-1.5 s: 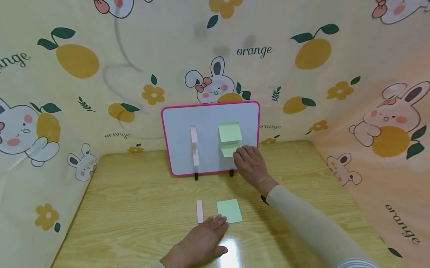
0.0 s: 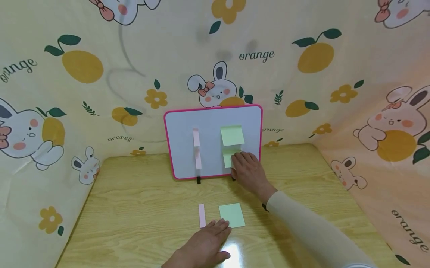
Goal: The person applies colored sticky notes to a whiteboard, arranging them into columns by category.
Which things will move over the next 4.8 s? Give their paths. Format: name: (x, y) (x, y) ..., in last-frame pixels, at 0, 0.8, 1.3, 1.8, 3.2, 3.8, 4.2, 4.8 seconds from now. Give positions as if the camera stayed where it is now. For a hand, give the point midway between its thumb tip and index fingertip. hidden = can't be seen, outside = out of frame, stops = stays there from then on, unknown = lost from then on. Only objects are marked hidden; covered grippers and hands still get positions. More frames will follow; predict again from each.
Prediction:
left hand: (234, 242) (235, 196) (233, 166) unknown
right hand: (237, 163) (235, 169) (235, 171) (237, 172) (237, 162) (244, 160) (244, 161) (239, 160)

